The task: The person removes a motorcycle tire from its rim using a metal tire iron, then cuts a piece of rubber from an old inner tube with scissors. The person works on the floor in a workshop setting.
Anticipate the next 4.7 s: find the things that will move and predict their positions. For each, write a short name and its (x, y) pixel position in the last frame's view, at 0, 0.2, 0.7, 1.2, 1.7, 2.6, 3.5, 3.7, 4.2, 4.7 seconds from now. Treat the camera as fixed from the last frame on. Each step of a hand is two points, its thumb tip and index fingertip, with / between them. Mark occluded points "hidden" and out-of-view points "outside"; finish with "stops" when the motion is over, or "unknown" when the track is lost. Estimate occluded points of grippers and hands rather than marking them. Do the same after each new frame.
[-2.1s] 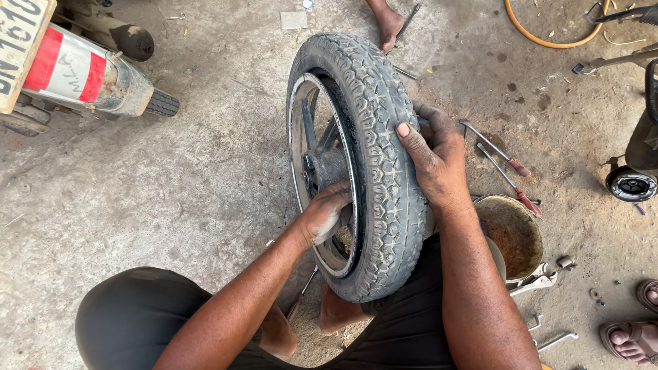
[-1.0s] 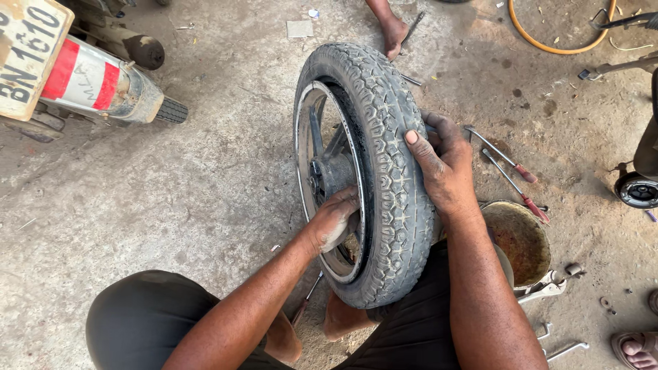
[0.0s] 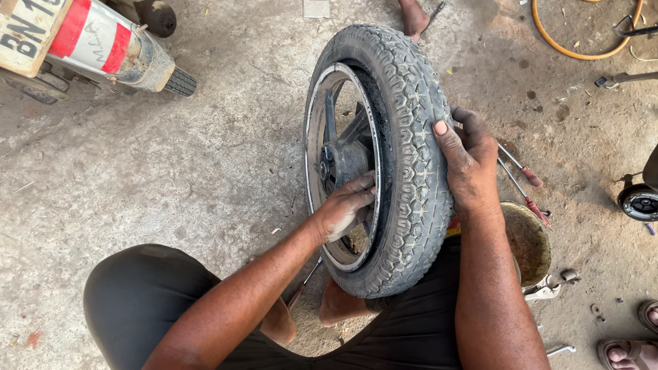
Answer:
motorcycle wheel with worn tire: (377, 161) (378, 159) (381, 160) (384, 159) (386, 159) (392, 167) (399, 176) (397, 176) (392, 182) (393, 182)
left hand: (373, 191)/(383, 179) (376, 188)/(388, 176) (379, 192)/(389, 178) (384, 183)/(399, 172) (380, 186)/(393, 174) (392, 184)/(403, 172) (399, 207)/(412, 199) (398, 205)/(409, 197) (393, 211)/(406, 199) (395, 208)/(401, 198)
right hand: (438, 126)/(447, 112) (441, 125)/(447, 110) (445, 123)/(454, 108) (449, 120)/(456, 106) (449, 118)/(456, 105) (461, 120)/(465, 109) (468, 150)/(463, 138) (468, 146)/(462, 133) (467, 152)/(462, 136) (467, 155)/(462, 142)

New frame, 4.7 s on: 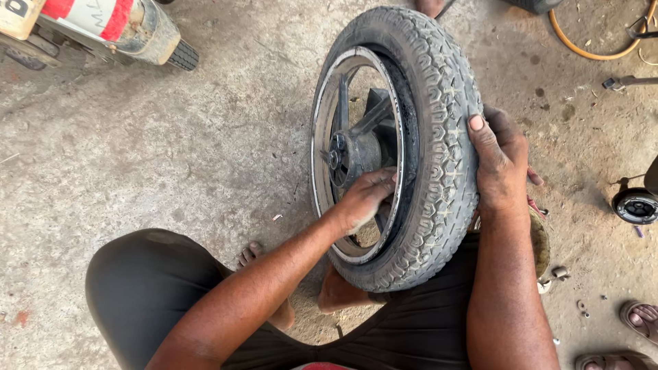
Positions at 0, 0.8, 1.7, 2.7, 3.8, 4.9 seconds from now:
motorcycle wheel with worn tire: (396, 150) (392, 152) (389, 156) (390, 156) (402, 159) (391, 137)
left hand: (395, 178)/(402, 170) (390, 180)/(405, 174) (386, 176)/(401, 175) (388, 181)/(400, 177) (402, 177)/(415, 175) (404, 180)/(417, 168)
right hand: (475, 120)/(469, 109) (469, 118)/(466, 106) (463, 121)/(460, 107) (462, 126)/(457, 113) (485, 123)/(475, 120) (473, 118)/(479, 111)

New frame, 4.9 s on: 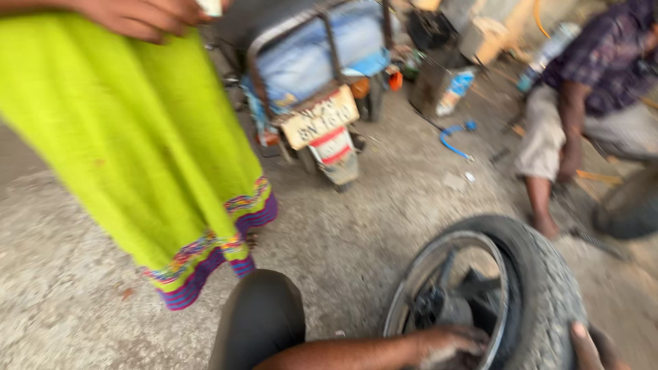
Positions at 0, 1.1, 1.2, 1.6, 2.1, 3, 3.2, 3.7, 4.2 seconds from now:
motorcycle wheel with worn tire: (488, 303) (484, 350) (483, 350) (484, 350) (480, 351) (487, 346) (488, 348) (490, 338) (484, 304)
left hand: (493, 346)/(508, 344) (474, 359)/outside (468, 354)/(481, 369) (478, 355)/outside (471, 352)/outside (481, 356)/outside (483, 356)/outside (494, 356)/outside (500, 336)/(511, 353)
right hand: (580, 326)/(587, 325) (568, 340)/(588, 318) (566, 338)/(588, 315) (557, 336)/(578, 315) (558, 338)/(575, 323) (574, 341)/(582, 321) (574, 341)/(581, 322) (579, 337)/(595, 326) unknown

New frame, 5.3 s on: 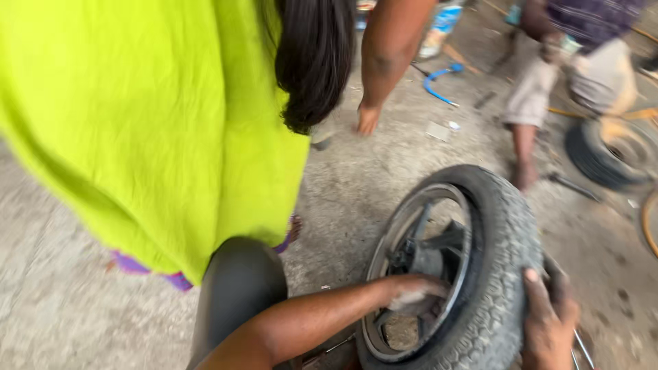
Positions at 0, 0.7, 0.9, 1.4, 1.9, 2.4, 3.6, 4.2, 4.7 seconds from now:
motorcycle wheel with worn tire: (452, 272) (453, 276) (453, 279) (453, 280) (455, 283) stops
left hand: (459, 291)/(465, 306) (456, 294)/(466, 309) (454, 293)/(462, 309) (453, 295)/(463, 309) (455, 294)/(468, 307) (452, 295)/(465, 308) (458, 297)/(466, 313) (453, 296)/(454, 307) (448, 299)/(458, 305)

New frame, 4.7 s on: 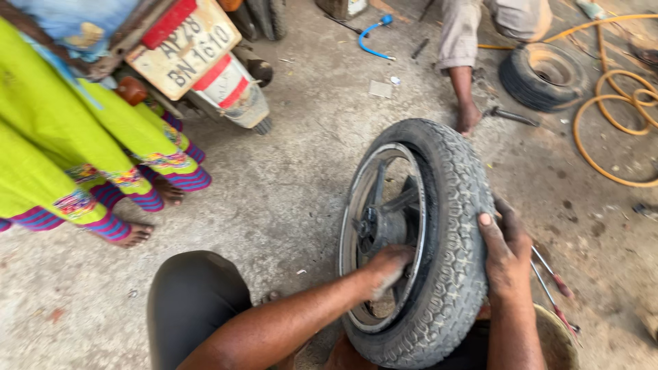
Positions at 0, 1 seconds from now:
left hand: (414, 256)/(424, 259) (473, 259)/(521, 250)
right hand: (483, 216)/(489, 198) (498, 232)/(471, 209)

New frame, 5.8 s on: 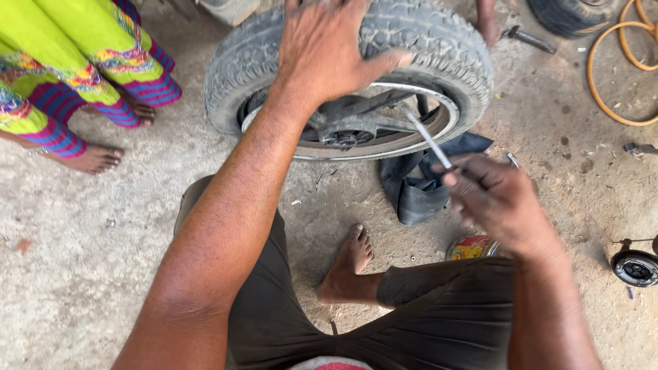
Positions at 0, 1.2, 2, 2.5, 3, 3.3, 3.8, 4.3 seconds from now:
motorcycle wheel with worn tire: (347, 82) (360, 82) (359, 91) (364, 88) (369, 83) (370, 83) (366, 97) (374, 106)
flat-tipped metal tire iron: (436, 150) (381, 116) (367, 175) (425, 133) (432, 104) (413, 104) (407, 119) (456, 142)
left hand: (402, 63)/outside (348, 94)/(363, 31) (351, 70)/(385, 33) (359, 89)/outside (376, 82)/outside (367, 74)/outside (376, 88)/(378, 2) (403, 109)/(408, 32)
right hand: (443, 181)/(432, 177) (366, 129)/(371, 131) (370, 185)/(372, 176) (435, 164)/(440, 139) (430, 111)/(441, 102) (407, 120)/(424, 128) (405, 134)/(426, 127) (464, 163)/(471, 154)

